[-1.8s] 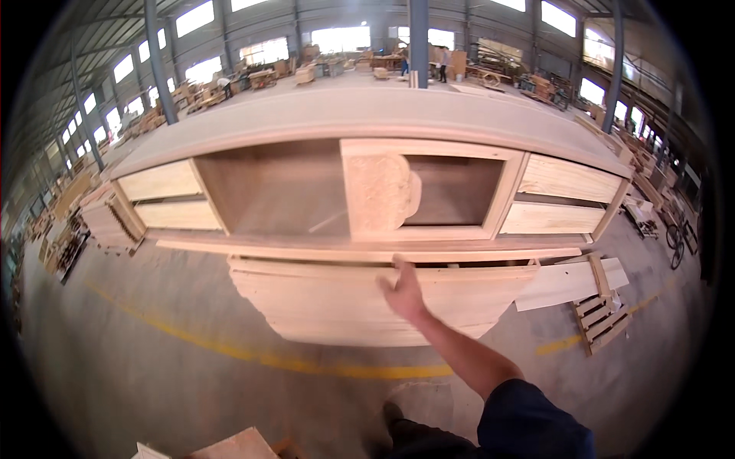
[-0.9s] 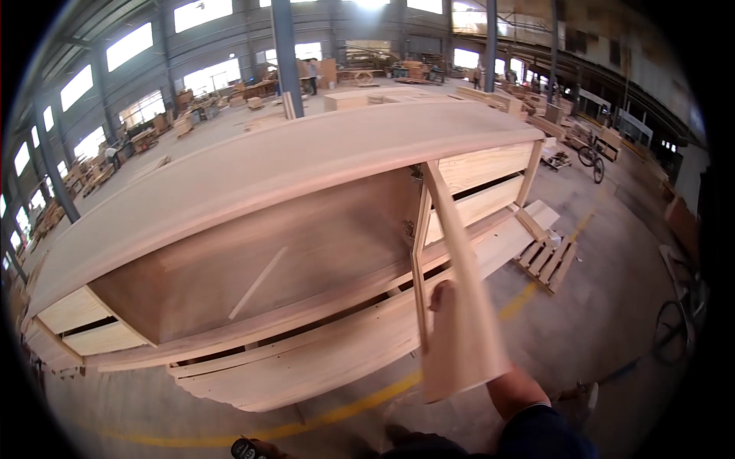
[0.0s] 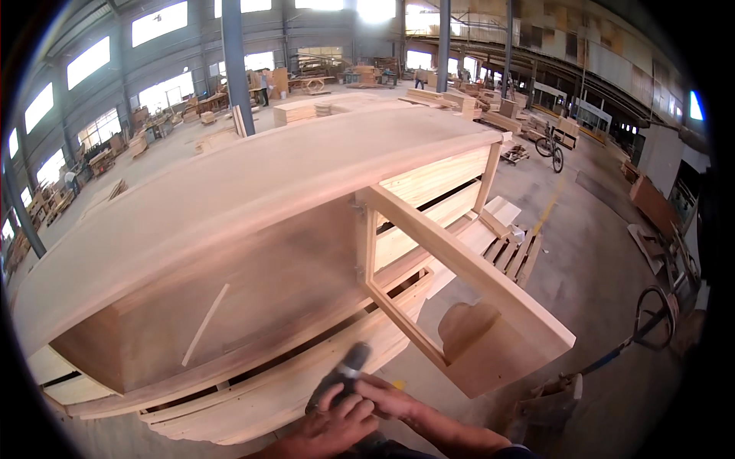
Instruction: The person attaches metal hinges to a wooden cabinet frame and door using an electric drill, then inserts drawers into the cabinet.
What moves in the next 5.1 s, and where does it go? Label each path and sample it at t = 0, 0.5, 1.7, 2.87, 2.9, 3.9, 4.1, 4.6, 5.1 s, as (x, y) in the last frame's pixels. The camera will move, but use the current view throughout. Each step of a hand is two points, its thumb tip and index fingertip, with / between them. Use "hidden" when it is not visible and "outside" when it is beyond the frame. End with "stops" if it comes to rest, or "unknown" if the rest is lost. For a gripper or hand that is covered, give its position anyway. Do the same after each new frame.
teal cordless drill: (341, 388) (320, 356) (295, 257) (308, 271) (307, 270) (310, 273) (308, 279) (304, 279) (302, 275)
left hand: (368, 428)/(372, 419) (311, 377)/(288, 361) (309, 248)/(311, 246) (313, 236)/(318, 228) (313, 236)/(318, 229) (314, 239)/(319, 230) (313, 238)/(317, 234) stops
right hand: (354, 383)/(340, 383) (326, 328)/(315, 326) (375, 195)/(388, 184) (377, 197)/(386, 199) (377, 198)/(386, 199) (380, 199)/(388, 200) (384, 200)/(391, 204) (382, 204)/(386, 208) (379, 204)/(385, 203)

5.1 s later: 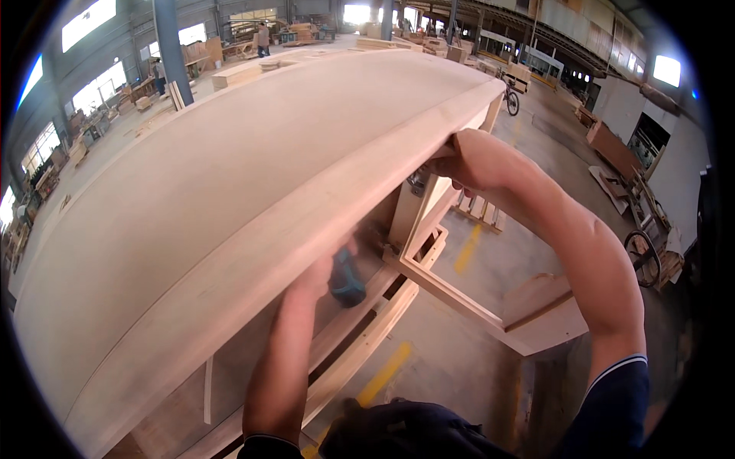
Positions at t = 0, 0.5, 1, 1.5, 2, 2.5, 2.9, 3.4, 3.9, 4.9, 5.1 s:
wooden cabinet door with hinges: (500, 255) (493, 257) (490, 255) (492, 254) (480, 267) (487, 254) (491, 258) (489, 257) (480, 259) stops
teal cordless drill: (345, 275) (318, 293) (338, 287) (351, 290) (363, 323) (356, 315) (356, 307) (345, 299) (295, 312) hidden hidden
left hand: (347, 228)/(347, 220) (332, 289)/(330, 279) (353, 287)/(349, 276) (357, 286)/(352, 274) (358, 287)/(363, 282) (352, 283)/(351, 282) (356, 286)/(354, 283) (346, 287)/(343, 280) (282, 286)/(291, 288) (354, 200)/(344, 197) (405, 148)/(397, 132)

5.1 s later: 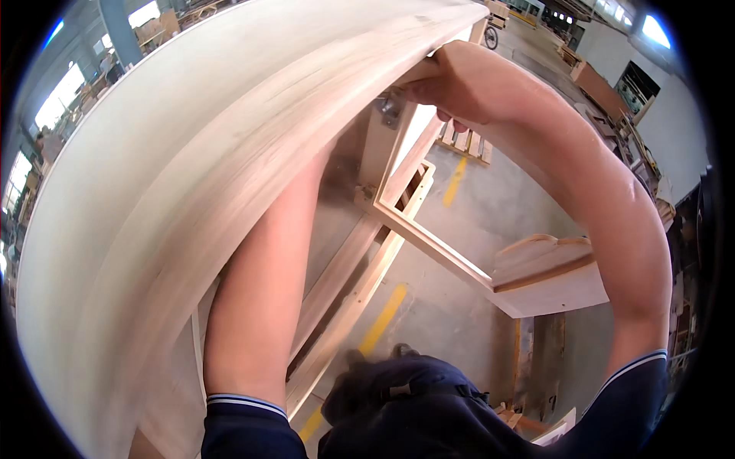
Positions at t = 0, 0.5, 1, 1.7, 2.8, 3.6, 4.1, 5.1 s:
wooden cabinet door with hinges: (482, 201) (484, 200) (485, 203) (493, 177) (523, 264) outside outside outside
left hand: (373, 66)/(360, 49) (311, 122)/(310, 116) (283, 218)/(287, 218) (308, 215)/(306, 208) (401, 352)/(410, 352) outside (541, 441)/(539, 443) outside
right hand: (406, 88)/(413, 89) (411, 86)/(421, 88) (411, 87)/(437, 101) (420, 80)/(422, 87) (529, 236)/(495, 216) unknown

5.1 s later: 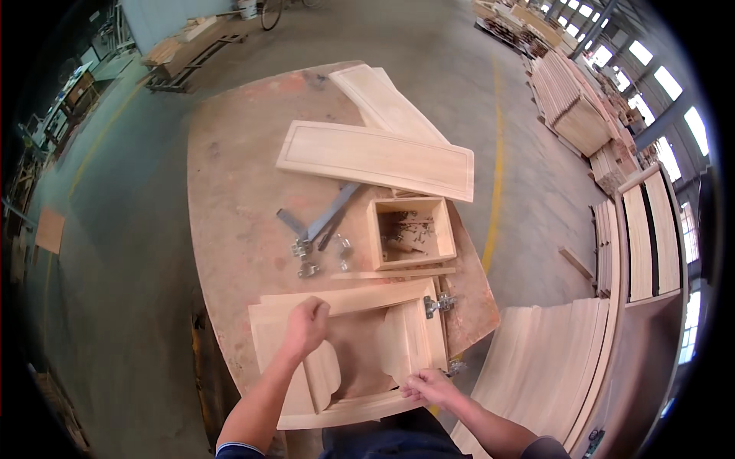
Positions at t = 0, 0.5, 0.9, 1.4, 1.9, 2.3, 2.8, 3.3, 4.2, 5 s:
teal cordless drill: (594, 441) (594, 441) (594, 441) (594, 441) (598, 440) (643, 412) (571, 360) (490, 315) (474, 297) (478, 307)
left hand: (326, 307)/(325, 310) (348, 229)/(356, 232) (347, 215)/(350, 206) (369, 334)/(369, 331) (471, 380)/(469, 380) (442, 363)/(438, 365) (420, 353)/(411, 344) (428, 307)/(421, 298) (420, 314)/(416, 306) (428, 298)/(425, 295)
right hand: (410, 377)/(406, 384) (409, 375)/(407, 378) (477, 396)/(471, 396) (577, 435)/(576, 446) (582, 434)/(583, 445) (619, 416)/(624, 407) (543, 355)/(545, 333) (477, 314)/(468, 294) (473, 298)/(455, 288) (481, 306)/(468, 293)

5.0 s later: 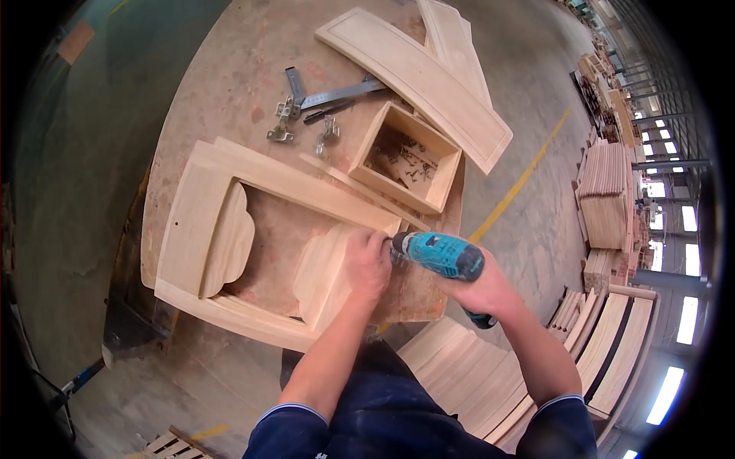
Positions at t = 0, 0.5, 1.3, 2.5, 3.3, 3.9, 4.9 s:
teal cordless drill: (448, 262) (441, 288) (441, 276) (430, 286) (404, 368) stops
left hand: (384, 242)/(383, 236) (347, 270)/(350, 266) (383, 262)/(379, 257) (378, 260)/(381, 257) (346, 323)/(346, 318) (355, 328)/(355, 323) (344, 324)/(346, 320)
right hand: (441, 277)/(435, 253) (433, 306)/(430, 295) (430, 292)/(429, 279) (419, 299)/(418, 281) (395, 381)/(406, 347) (390, 381)/(398, 348) (388, 380)/(394, 347)

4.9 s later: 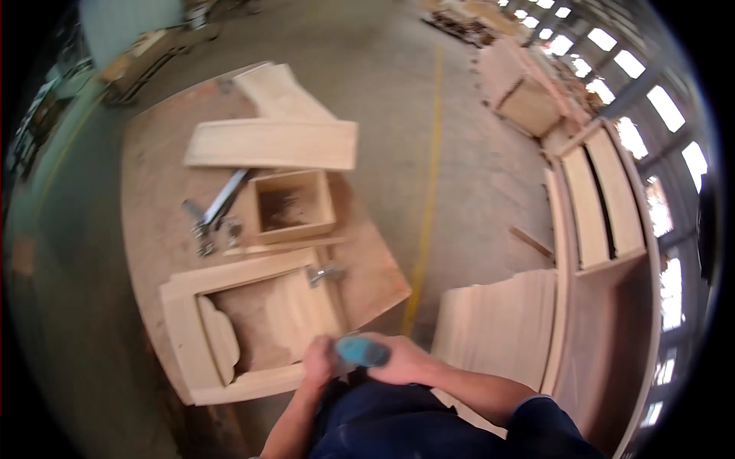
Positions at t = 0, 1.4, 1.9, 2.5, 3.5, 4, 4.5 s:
teal cordless drill: (362, 351) (357, 275) (357, 275) (357, 275) hidden hidden hidden
wooden drawer front panel: (272, 143) (265, 152) (281, 137) (513, 221) (576, 234) (575, 193) (578, 187)
left hand: (334, 349)/(333, 345) (270, 316)/(271, 311) (267, 267)/(235, 237) (514, 259)/(491, 230) (579, 226)/(563, 230) (581, 196)/(565, 199) unknown
right hand: (368, 366)/(357, 339) (330, 155)/(329, 165) (354, 151)/(347, 152) (631, 228)/(617, 221) (580, 287)/(584, 294) (583, 246)/(588, 254) (587, 239)/(593, 241)

